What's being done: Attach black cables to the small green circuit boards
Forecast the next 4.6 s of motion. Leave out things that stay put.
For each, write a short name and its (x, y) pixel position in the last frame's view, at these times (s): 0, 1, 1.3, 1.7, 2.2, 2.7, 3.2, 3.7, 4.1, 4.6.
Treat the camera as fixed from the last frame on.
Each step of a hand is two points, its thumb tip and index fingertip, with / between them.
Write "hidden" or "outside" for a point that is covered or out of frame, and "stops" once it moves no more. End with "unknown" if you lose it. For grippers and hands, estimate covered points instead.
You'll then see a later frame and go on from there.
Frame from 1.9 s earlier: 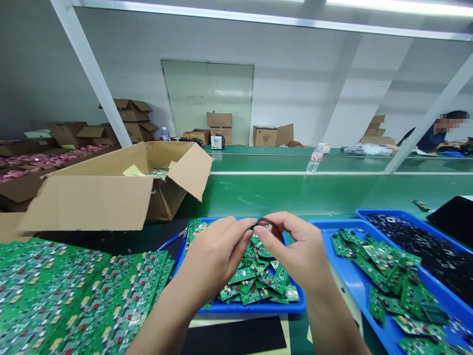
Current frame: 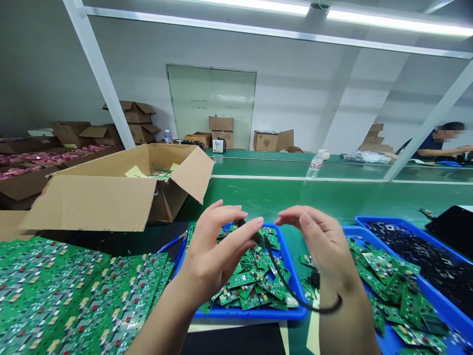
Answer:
small green circuit board: (253, 235) (257, 236) (259, 231) (258, 225) (264, 230) (263, 236) (265, 240) (264, 238) (258, 234) (264, 241)
thin black strip: (291, 293) (299, 285) (288, 283) (263, 224) (286, 266) (282, 254) (283, 234) (285, 242) (287, 257) (287, 287)
left hand: (243, 239)/(260, 224) (256, 249)/(265, 220) (259, 246)/(268, 216) (256, 236)/(268, 210) (261, 241)/(278, 232) (259, 253)/(276, 244) (250, 245)/(271, 232) (250, 241)/(266, 229) (244, 235)/(257, 225) (244, 241)/(262, 235)
right hand: (301, 216)/(281, 222) (264, 244)/(269, 261) (265, 236)/(261, 240) (263, 231)/(264, 204) (275, 224)/(269, 214) (284, 233)/(282, 220) (280, 238)/(274, 231) (280, 242)/(276, 242) (316, 252)/(302, 248) (271, 250)/(274, 264)

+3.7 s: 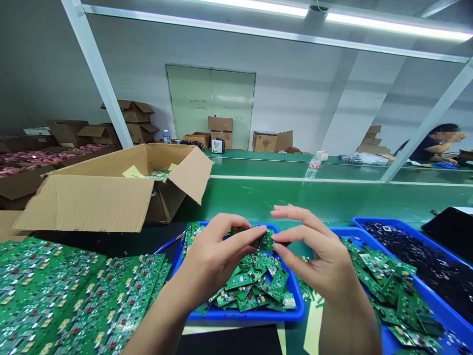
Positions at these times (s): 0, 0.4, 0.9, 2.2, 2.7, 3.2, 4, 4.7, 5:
small green circuit board: (262, 240) (255, 236) (261, 243) (232, 211) (260, 232) hidden hidden hidden hidden
thin black strip: (282, 244) (284, 259) (284, 289) (271, 194) (260, 185) (323, 203) (272, 203) stops
left hand: (247, 243)/(263, 231) (242, 237)/(255, 226) (241, 242)/(259, 237) (231, 225)/(242, 203) (258, 240)/(270, 240) (239, 252)/(241, 233) (241, 242)/(238, 233) stops
right hand: (277, 244)/(273, 244) (313, 254)/(299, 250) (268, 252)/(271, 266) (277, 216)/(275, 203) (265, 226)/(273, 193) (327, 229)/(332, 207) (281, 228)/(282, 205) stops

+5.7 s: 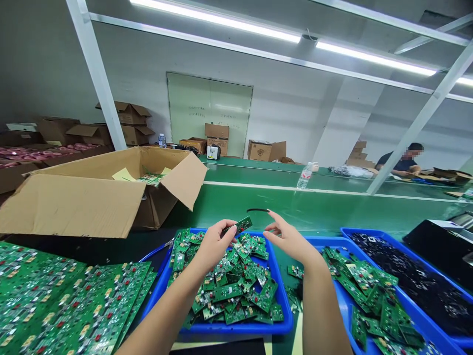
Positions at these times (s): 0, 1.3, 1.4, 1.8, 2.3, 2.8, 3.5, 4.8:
thin black strip: (257, 209) (254, 200) (250, 202) (252, 218) (250, 233) (259, 233) (253, 246) (249, 241)
small green circuit board: (243, 225) (248, 230) (247, 233) (230, 225) (230, 233) (230, 238) (235, 237) (239, 244)
left hand: (237, 226)/(239, 227) (251, 243)/(252, 224) (252, 243)/(252, 234) (241, 231)/(242, 232) (249, 239)/(245, 245) (249, 243)/(246, 248) (246, 241)/(252, 235) (243, 240)/(257, 242)
right hand: (265, 234)/(266, 213) (257, 231)/(261, 205) (255, 235)/(256, 206) (268, 231)/(261, 218) (259, 239)/(246, 239) (260, 233)/(254, 217) (253, 238)/(254, 247) (253, 244)/(254, 258)

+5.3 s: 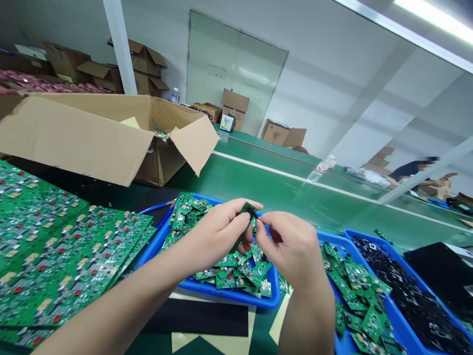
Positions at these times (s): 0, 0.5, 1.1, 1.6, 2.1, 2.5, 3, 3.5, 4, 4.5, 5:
thin black strip: (257, 217) (260, 211) (264, 209) (268, 200) (283, 199) (278, 237) (282, 229) (285, 243) (291, 253) (293, 254) (285, 213)
small green circuit board: (247, 217) (247, 218) (248, 216) (251, 208) (256, 214) (255, 208) (256, 204) (262, 211) (264, 217) (261, 210) (272, 227)
left hand: (251, 215)/(265, 214) (255, 212)/(252, 233) (253, 212)/(242, 238) (255, 211)/(251, 230) (256, 223)/(269, 194) (252, 215)/(274, 193) (254, 214)/(270, 189) (254, 212)/(274, 200) (266, 232)/(273, 211) (264, 220)/(269, 202) (272, 243)/(286, 221)
right hand: (262, 221)/(259, 235) (268, 219)/(263, 223) (274, 214)/(264, 210) (286, 214)/(303, 178) (273, 215)/(267, 216) (305, 222)/(295, 212) (279, 227)/(276, 238) (285, 228)/(278, 237) (276, 227)/(273, 238) (279, 227)/(280, 242) (274, 219)/(280, 213)

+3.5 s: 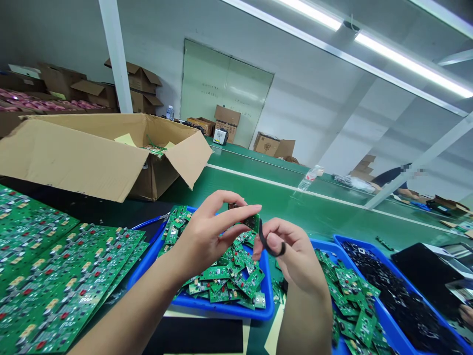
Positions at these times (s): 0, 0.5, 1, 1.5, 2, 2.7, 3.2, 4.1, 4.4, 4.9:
thin black strip: (269, 248) (275, 258) (277, 258) (269, 222) (262, 216) (273, 215) (280, 218) (268, 234) (268, 245) (265, 240)
small green circuit board: (249, 221) (252, 227) (249, 220) (259, 236) (251, 224) (252, 227) (252, 230) (254, 225) (254, 225) (253, 231)
left hand: (243, 222)/(259, 211) (254, 240)/(259, 221) (252, 229)/(255, 213) (259, 250)/(270, 229) (258, 233)/(261, 228) (252, 243)/(262, 223) (253, 237)/(263, 222) (249, 229)/(263, 217) (252, 231)/(265, 214) (256, 244)/(268, 224)
right hand: (268, 235)/(263, 244) (260, 235)/(260, 246) (264, 235)/(266, 248) (261, 228)/(266, 223) (264, 222)/(261, 225) (278, 225)/(275, 217) (269, 227)/(270, 235) (271, 229)/(267, 245) (267, 233)/(266, 243) (265, 240)/(264, 246)

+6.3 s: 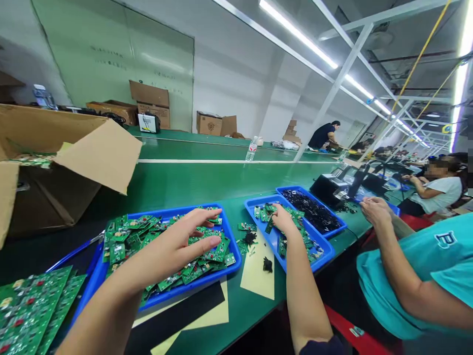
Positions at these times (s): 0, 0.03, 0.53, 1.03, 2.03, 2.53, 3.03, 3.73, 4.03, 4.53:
black strip sheet with yellow backing: (177, 316) (177, 316) (177, 316) (177, 316) (194, 325) (165, 343) outside (174, 340) stops
thin black strip: hidden hidden hidden hidden hidden (204, 273) (278, 257) (238, 275) (233, 265) (221, 249)
small green circuit board: hidden hidden hidden hidden hidden hidden hidden hidden (182, 257) (192, 210)
left hand: (216, 240)/(223, 213) (217, 241)/(223, 213) (214, 249)/(222, 222) (155, 308)/(164, 289) outside/(122, 350) outside outside (178, 276)/(184, 280) (180, 257)/(180, 265) (178, 222)/(186, 218)
right hand: (266, 209)/(267, 206) (267, 211)/(268, 207) (250, 239)/(252, 239) (255, 241)/(262, 243) outside (235, 234)/(232, 235) (276, 208)/(276, 205) (222, 226)/(219, 224) (225, 216)/(223, 213) (216, 207)/(217, 198)

